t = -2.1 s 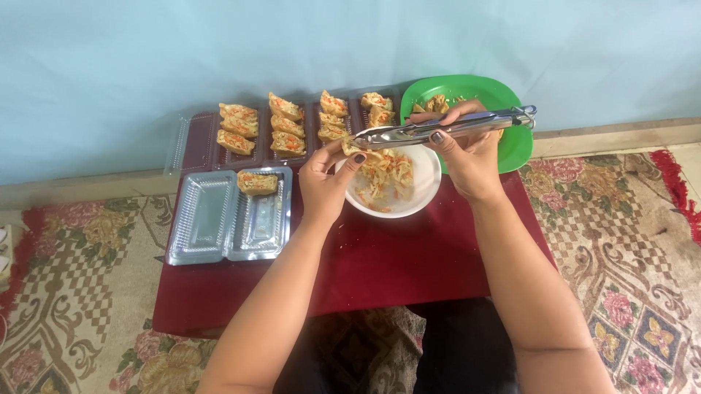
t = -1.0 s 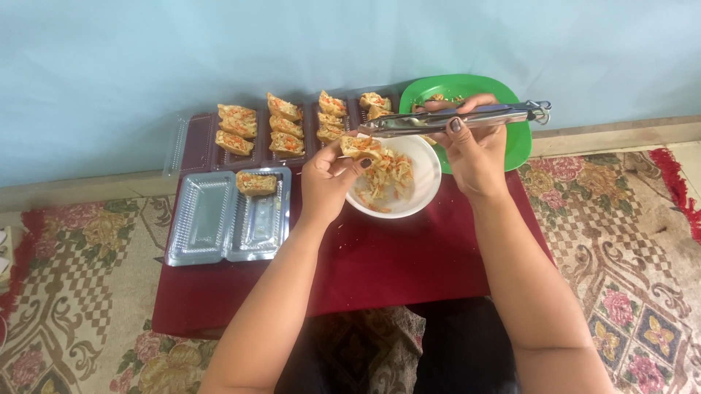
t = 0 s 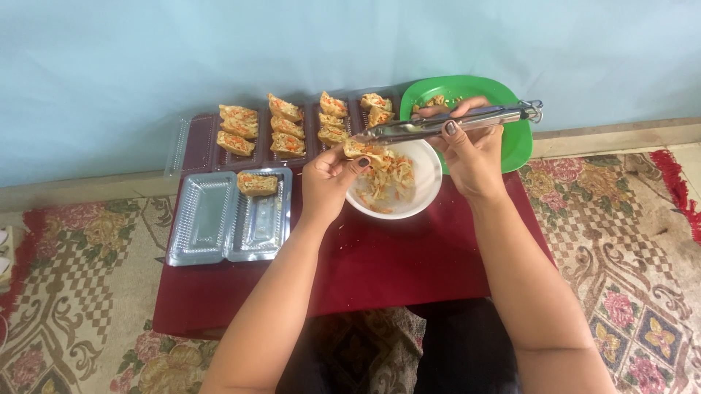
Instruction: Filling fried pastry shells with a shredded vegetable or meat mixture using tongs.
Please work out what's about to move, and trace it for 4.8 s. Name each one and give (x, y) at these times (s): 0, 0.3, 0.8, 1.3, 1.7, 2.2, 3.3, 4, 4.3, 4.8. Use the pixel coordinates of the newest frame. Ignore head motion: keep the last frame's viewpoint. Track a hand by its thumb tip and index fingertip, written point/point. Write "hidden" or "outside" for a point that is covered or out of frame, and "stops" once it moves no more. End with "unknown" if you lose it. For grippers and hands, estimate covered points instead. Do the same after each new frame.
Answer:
right hand: (450, 118)/(459, 111) (451, 121)/(459, 113) (439, 123)/(448, 115) (456, 114)/(468, 109) (461, 113)/(472, 107) (460, 116)/(470, 109) (464, 116)/(474, 109) (438, 124)/(450, 114) (435, 126)/(447, 116) (444, 122)/(457, 113)

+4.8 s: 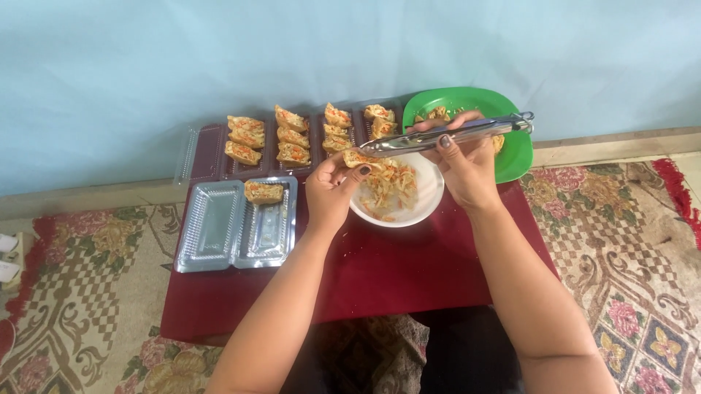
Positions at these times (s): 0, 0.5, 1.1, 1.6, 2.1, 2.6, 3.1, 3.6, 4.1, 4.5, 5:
metal tongs: (445, 135) (438, 141) (459, 129) (435, 146) (424, 152) (426, 157) (418, 157) (410, 160) (471, 126) (452, 136) (452, 136)
left hand: (370, 170)/(357, 152) (366, 167)/(355, 151) (359, 160)/(345, 147) (359, 160)/(346, 145) (359, 160)/(346, 145) (360, 160)/(347, 145) (360, 159)/(347, 144) (359, 160)/(347, 144) (367, 162)/(349, 140) (371, 171)/(355, 149) (370, 171)/(354, 149)
right hand: (443, 133)/(456, 124) (427, 142)/(441, 131) (447, 126)/(461, 116) (414, 152)/(429, 140) (404, 159)/(415, 149) (395, 180)/(404, 161) (395, 178)/(408, 158) (391, 174)/(399, 162) (467, 122)/(484, 117) (451, 134)/(464, 123) (453, 132)/(465, 123)

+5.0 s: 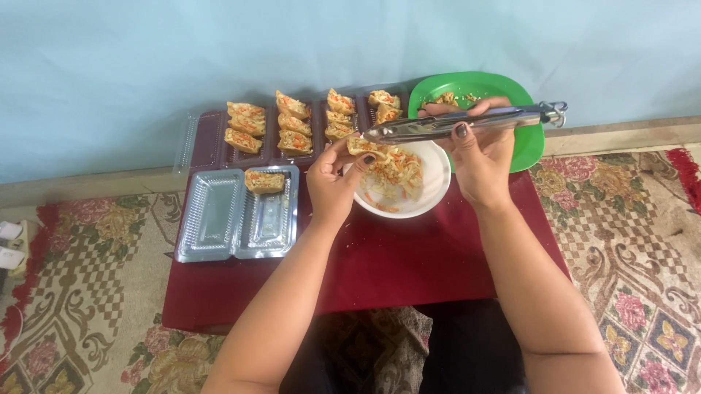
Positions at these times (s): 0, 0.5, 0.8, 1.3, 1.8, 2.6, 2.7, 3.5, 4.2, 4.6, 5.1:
metal tongs: (462, 124) (445, 135) (429, 144) (431, 144) (420, 153) (419, 152) (424, 147) (459, 124) (456, 121) (456, 123) (451, 124)
stuffed fried pastry shell: (366, 148) (356, 143) (357, 144) (355, 141) (352, 143) (356, 144) (357, 146) (368, 154) stops
left hand: (375, 161)/(358, 138) (365, 150)/(345, 131) (365, 151)/(347, 133) (362, 149)/(344, 133) (358, 151)/(339, 138) (365, 152)/(344, 133) (365, 154)/(343, 135) (381, 165)/(360, 142) stops
right hand: (463, 120)/(476, 110) (419, 143)/(434, 129) (407, 156)/(416, 142) (406, 161)/(416, 145) (408, 183)/(401, 152) (400, 173)/(403, 157) (397, 171)/(405, 156) (456, 122)/(469, 111) (455, 119)/(468, 109) (457, 116)/(467, 108) (451, 120)/(464, 111)

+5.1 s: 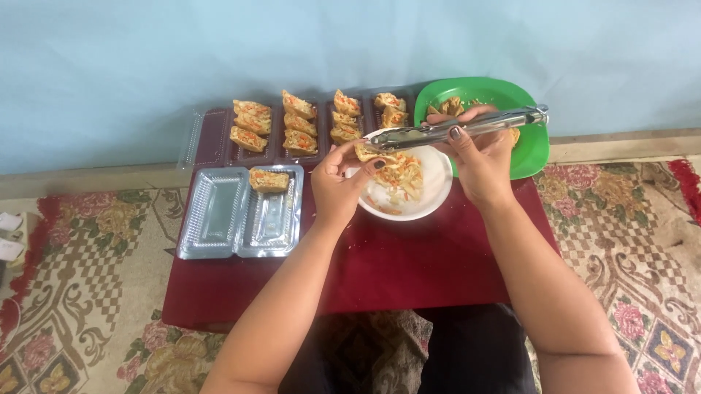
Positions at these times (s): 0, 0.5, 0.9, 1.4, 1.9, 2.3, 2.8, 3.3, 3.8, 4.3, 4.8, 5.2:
metal tongs: (456, 129) (452, 132) (451, 133) (475, 125) (448, 144) (440, 148) (441, 146) (439, 151) (427, 160) stops
stuffed fried pastry shell: (372, 153) (371, 155) (371, 156) (366, 149) (362, 143) stops
left hand: (382, 165)/(364, 144) (382, 165)/(365, 145) (382, 164)/(366, 144) (377, 158)/(358, 138) (370, 155)/(351, 133) (366, 159)/(350, 133) (367, 158)/(351, 133) (369, 157)/(351, 133) (366, 160)/(351, 134) stops
right hand: (456, 126)/(469, 117) (454, 127)/(465, 119) (450, 128)/(461, 120) (473, 120)/(486, 112) (422, 156)/(436, 142) (417, 161)/(428, 148) (418, 154)/(430, 143) (417, 159)/(426, 152) (407, 172)/(416, 160) stops

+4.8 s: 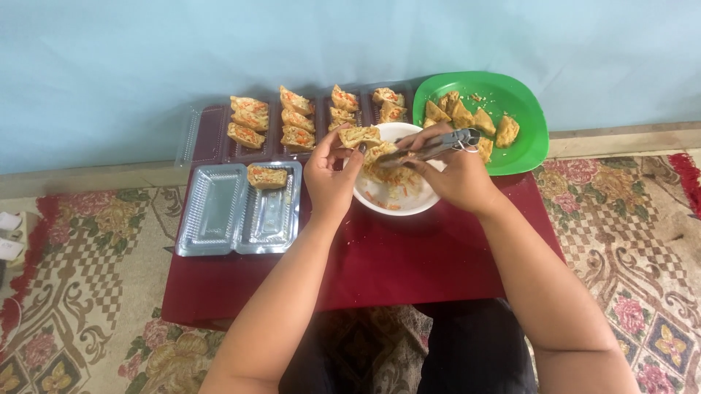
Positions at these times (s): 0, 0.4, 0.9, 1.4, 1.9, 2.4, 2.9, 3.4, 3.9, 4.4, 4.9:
metal tongs: (429, 148) (428, 149) (433, 146) (428, 148) (435, 144) (435, 141) (426, 151) (435, 142) (455, 132) (466, 125) (466, 124)
right hand: (405, 161)/(417, 148) (400, 162)/(415, 149) (405, 157)/(420, 147) (404, 163)/(415, 151) (412, 157)/(422, 146) (409, 153)/(422, 141) (404, 169)/(411, 154) (409, 154)/(423, 142) (427, 137)/(443, 125) (433, 128)/(453, 119) (438, 128)/(455, 117)

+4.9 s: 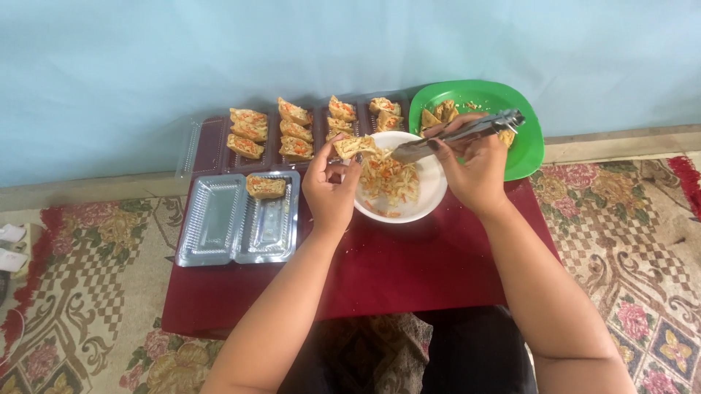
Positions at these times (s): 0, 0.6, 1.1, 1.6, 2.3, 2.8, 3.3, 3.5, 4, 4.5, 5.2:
metal tongs: (459, 136) (438, 148) (455, 140) (442, 148) (463, 128) (462, 132) (472, 125) (459, 129) (463, 129) (464, 128) (456, 129)
stuffed fried pastry shell: (353, 147) (351, 146) (350, 147) (351, 148) (357, 151) (365, 155) (368, 155) (367, 156) (369, 157) (373, 158) (375, 161)
left hand: (355, 167)/(340, 139) (354, 167)/(339, 137) (352, 167)/(337, 137) (358, 167)/(343, 135) (362, 165)/(345, 137) (369, 173)/(358, 142) (373, 171)/(360, 141) (371, 174)/(360, 141) (376, 172)/(361, 143) (379, 173)/(364, 144) (380, 173)/(369, 145)
right hand: (432, 139)/(448, 129) (415, 155)/(429, 144) (429, 147)/(442, 137) (419, 162)/(428, 147) (446, 129)/(459, 120) (462, 130)/(476, 122) (479, 121)/(490, 110) (464, 126)/(475, 116) (464, 127)/(477, 118) (471, 123)/(481, 116) (463, 120)/(470, 113)

